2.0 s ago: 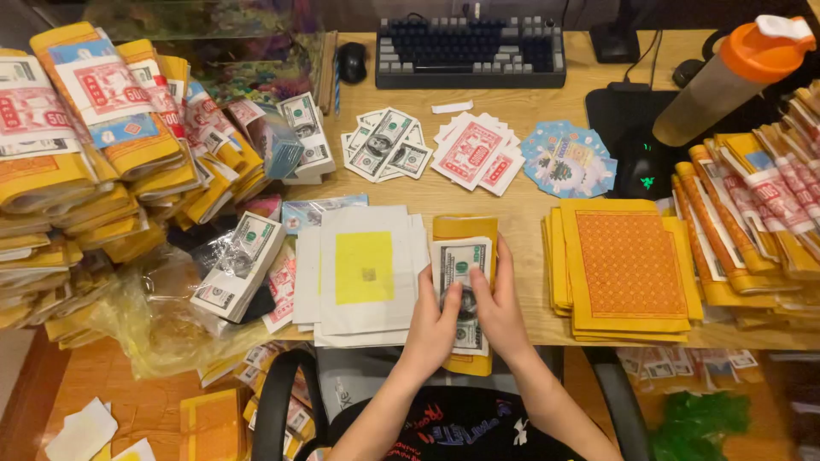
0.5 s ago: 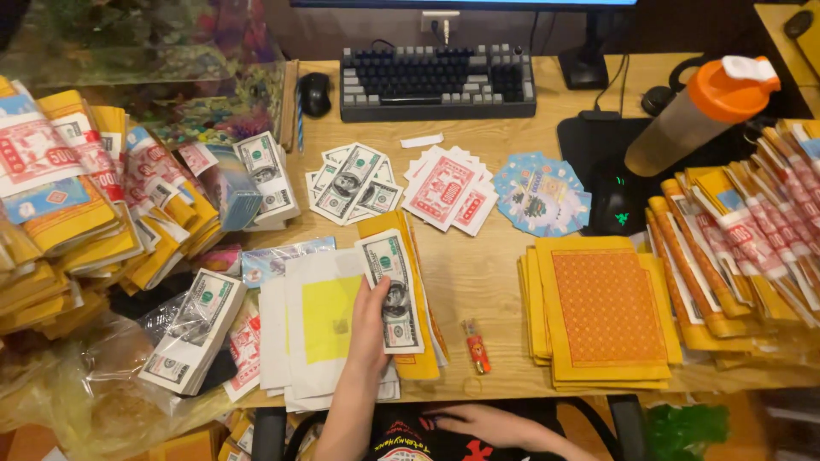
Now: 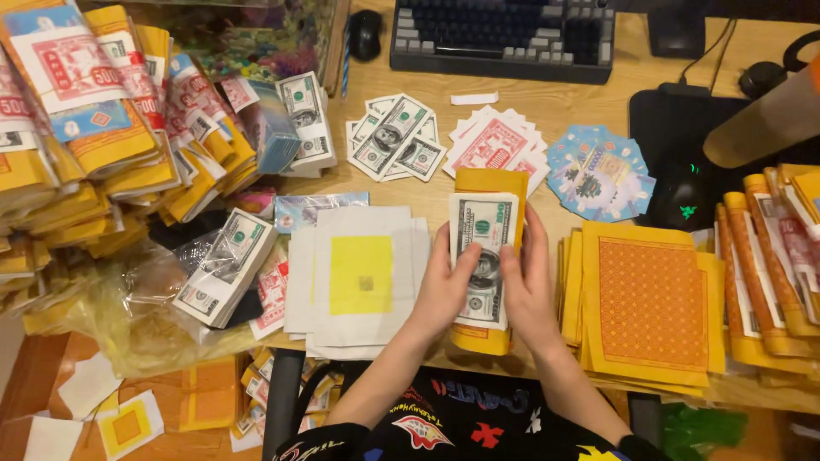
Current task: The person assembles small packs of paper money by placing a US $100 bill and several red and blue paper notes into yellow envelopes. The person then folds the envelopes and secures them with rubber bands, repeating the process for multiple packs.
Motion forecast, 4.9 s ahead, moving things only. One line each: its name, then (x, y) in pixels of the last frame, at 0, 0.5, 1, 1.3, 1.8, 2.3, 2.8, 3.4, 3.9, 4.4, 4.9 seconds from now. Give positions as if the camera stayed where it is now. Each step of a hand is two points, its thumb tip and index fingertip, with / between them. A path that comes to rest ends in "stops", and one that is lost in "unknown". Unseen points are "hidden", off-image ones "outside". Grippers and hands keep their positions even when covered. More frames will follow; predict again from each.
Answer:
folded yellow paper pack with $100 bill: (487, 260) (451, 264) (455, 260) (456, 260) (487, 268) (499, 259) (412, 241) (412, 236) (456, 214) (459, 223) (458, 223)
blue paper note: (597, 173) (597, 173) (593, 177) (606, 185) (526, 292) (547, 235) hidden hidden hidden hidden hidden
red and white paper note: (493, 146) (493, 146) (493, 146) (493, 146) (493, 146) (493, 146) (489, 154) (499, 121) (529, 200) (540, 223) (468, 235)
left hand: (473, 244)/(464, 215) (435, 242)/(436, 230) (441, 237)/(446, 229) (444, 238)/(447, 227) (482, 249)/(488, 223) (487, 247)/(486, 216) (397, 233)/(397, 209) (400, 224)/(404, 208) (446, 208)/(444, 188) (450, 211)/(444, 188) (440, 218)/(442, 195)
right hand: (506, 250)/(529, 206) (607, 170)/(603, 158) (606, 183)/(595, 166) (612, 162)/(614, 164) (516, 268)/(512, 229) (539, 255)/(534, 225) (521, 178)/(513, 160) (504, 141)/(493, 128) (495, 225)/(505, 198) (508, 234)/(533, 206) (449, 267)/(459, 206)

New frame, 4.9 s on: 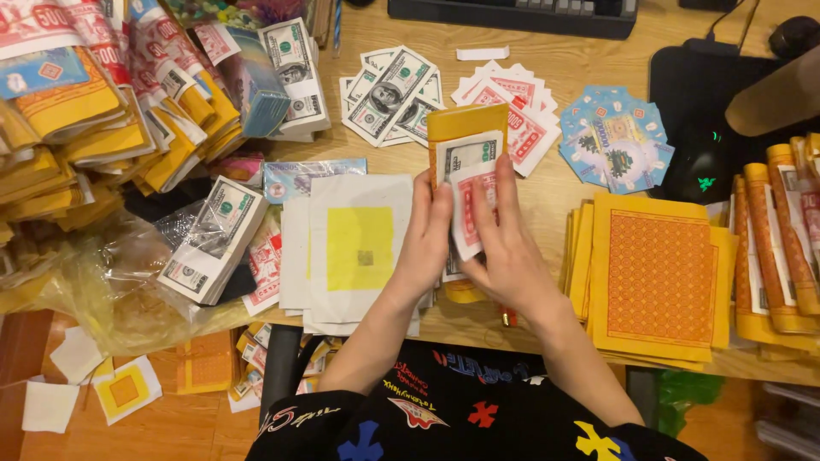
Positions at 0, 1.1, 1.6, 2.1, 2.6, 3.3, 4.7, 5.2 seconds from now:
folded yellow paper pack with $100 bill: (469, 199) (285, 224) (429, 257) (483, 266) (467, 273) (503, 214) (494, 223) (274, 291)
red and white paper note: (477, 209) (291, 227) (422, 272) (480, 272) (472, 276) hidden (496, 251) (281, 309)
thin rubber band: hidden hidden (515, 307) (514, 256) (534, 278) (531, 258) hidden hidden
left hand: (450, 192)/(451, 166) (261, 220)/(262, 196) (400, 261)/(410, 245) (461, 263)/(468, 251) (466, 254)/(472, 236) (534, 269)/(519, 262) (482, 242)/(473, 220) (226, 344)/(230, 302)
right hand: (457, 245)/(472, 180) (491, 348)/(478, 310) (511, 311)/(511, 304) (495, 269)/(495, 260) (539, 266)/(535, 230) (527, 246)/(533, 247) (495, 248)/(505, 220) (405, 339)/(386, 304)

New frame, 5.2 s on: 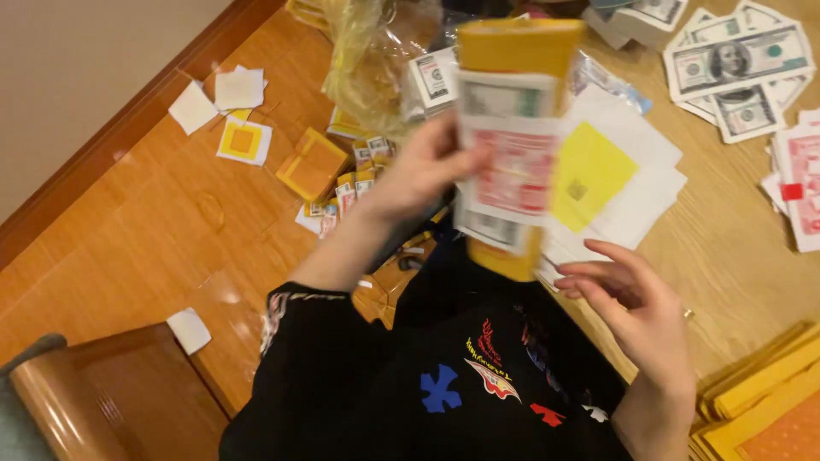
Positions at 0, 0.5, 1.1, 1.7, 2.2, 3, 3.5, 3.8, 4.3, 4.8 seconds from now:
folded yellow paper pack with $100 bill: (512, 151) (313, 179) (329, 181) (354, 185) hidden hidden hidden hidden hidden hidden
red and white paper note: (512, 170) (314, 177) (330, 180) (354, 185) hidden hidden hidden hidden hidden hidden
white paper sheet with yellow square: (589, 179) (589, 179) (589, 179) (589, 179) (589, 179) (581, 173) (618, 210) (710, 251) (774, 209) (770, 290)
yellow paper sheet with orange pattern: (788, 429) (788, 429) (788, 429) (788, 429) (788, 429) (810, 437) outside (759, 359) (783, 335) outside
left hand: (482, 156)/(497, 127) (300, 164)/(294, 155) (381, 77)/(387, 63) (421, 53)/(407, 51) (518, 125)/(522, 114) (567, 172)/(563, 106) (629, 191)/(638, 163) (734, 265)/(771, 244) (770, 306)/(797, 280) (763, 354)/outside
right hand: (586, 286)/(595, 245) (629, 289)/(624, 265) (650, 306)/(639, 286) (652, 321)/(642, 301) outside/(815, 363) outside outside outside outside outside

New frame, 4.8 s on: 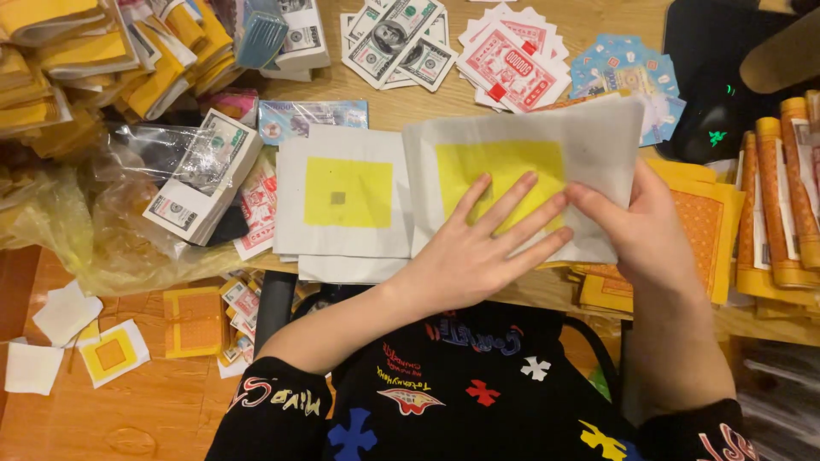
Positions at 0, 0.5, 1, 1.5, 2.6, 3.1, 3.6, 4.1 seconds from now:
white paper sheet with yellow square: (512, 186) (564, 253) (564, 184) hidden hidden hidden hidden hidden
yellow paper sheet with orange pattern: (583, 102) (606, 176) (580, 92) (617, 260) (598, 182) (587, 190) (550, 181) (529, 184)
$100 bill: (393, 36) (393, 36) (393, 36) (393, 36) (398, 26) (406, 7) (545, 196) (524, 190)
left hand: (524, 245)/(565, 230) (478, 223)/(509, 149) (491, 199)/(496, 168) (443, 248)/(496, 248) (421, 62)/(420, 52) (393, 35)/(392, 16) (541, 209)/(565, 213) (499, 183)/(483, 135)
right hand: (570, 192)/(577, 161) (649, 234)/(647, 207) (652, 176)/(656, 119) (689, 227)/(648, 221) (599, 171)/(587, 147) (596, 174)/(574, 157) (598, 156)/(554, 136) (552, 158)/(548, 131)

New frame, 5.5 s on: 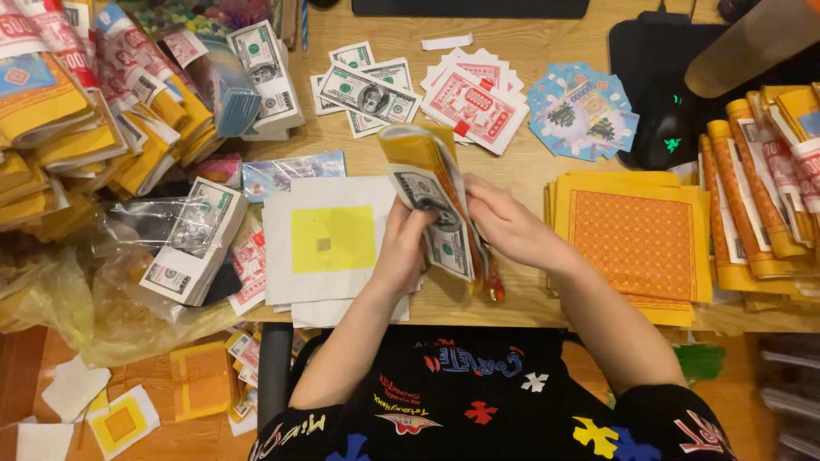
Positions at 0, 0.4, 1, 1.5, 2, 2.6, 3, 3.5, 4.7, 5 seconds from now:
yellow paper sheet with orange pattern: (438, 205) (409, 215) (400, 216) (415, 205) (402, 194) (471, 209) (526, 249) (534, 248) (528, 252) (526, 250)
$100 bill: (432, 220) (404, 226) (387, 214) (396, 202) (387, 204) (414, 249) (498, 289) (527, 259) stops
blue paper note: (479, 250) hidden hidden hidden hidden hidden (514, 180) (499, 201) (491, 205) (492, 203)
red and white paper note with red tab: (474, 108) (454, 99) (476, 67) (435, 194) (434, 185) (473, 233) (544, 246) (541, 256) (531, 259) (530, 257)
left hand: (432, 215)/(432, 185) (407, 217)/(404, 196) (394, 215)/(393, 197) (401, 196)/(403, 167) (406, 205)/(388, 173) (437, 232)/(431, 204) (174, 231)/(189, 225) (142, 263)/(134, 257) (146, 288)/(154, 256) (147, 268)/(148, 258)
right hand: (465, 198)/(447, 208) (456, 131)/(467, 87) (498, 96)/(478, 87) (467, 211)/(427, 183) (471, 229)/(445, 194) (462, 225)/(464, 205) (539, 232)/(528, 187) (529, 242)/(527, 234) (523, 243)/(520, 230) (523, 241)/(521, 227)

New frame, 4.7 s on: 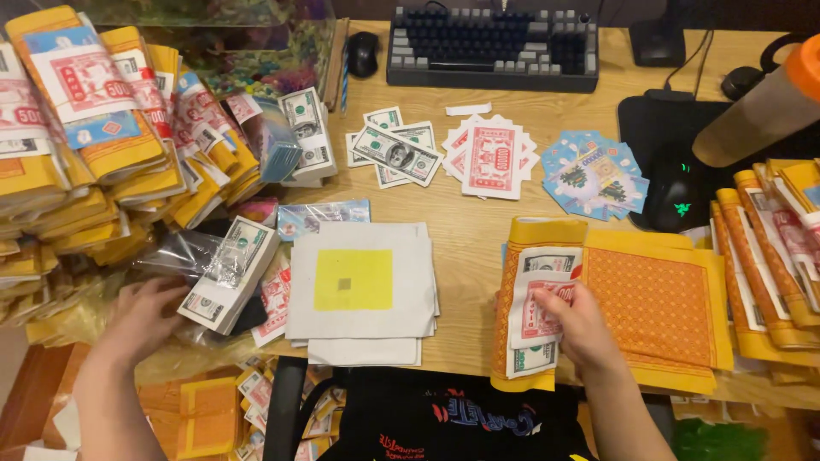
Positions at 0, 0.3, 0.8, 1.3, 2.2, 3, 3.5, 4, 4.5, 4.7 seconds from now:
yellow paper sheet with orange pattern: (541, 303) (539, 302) (537, 303) (538, 305) (487, 319) (483, 333) (488, 343) (451, 305) (481, 279) (461, 259)
$100 bill: (541, 311) (541, 310) (540, 310) (540, 313) (492, 327) (479, 342) (482, 351) (453, 313) (482, 295) hidden
red and white paper note with red tab: (543, 311) (543, 308) (541, 309) (543, 312) (494, 322) (483, 345) (486, 354) (459, 311) (486, 295) (488, 282)
thin rubber band: hidden hidden hidden hidden (438, 309) hidden hidden (555, 291) (479, 295) hidden
left hand: (178, 317)/(189, 287) (181, 298)/(183, 288) (163, 285)/(164, 275) (172, 292)/(175, 279) (463, 313)/(465, 303) (473, 334)/(471, 313) (474, 346)/(471, 328) (447, 301)/(444, 278) (465, 296)/(440, 289) (490, 292)/(471, 286)
right hand: (536, 295)/(534, 282) (536, 292)/(534, 279) (534, 295)/(532, 281) (536, 297)/(533, 281) (477, 310)/(484, 303) (480, 332)/(478, 311) (493, 339)/(504, 332) (532, 300)/(530, 256) (486, 284)/(501, 267) (492, 281)/(493, 251)

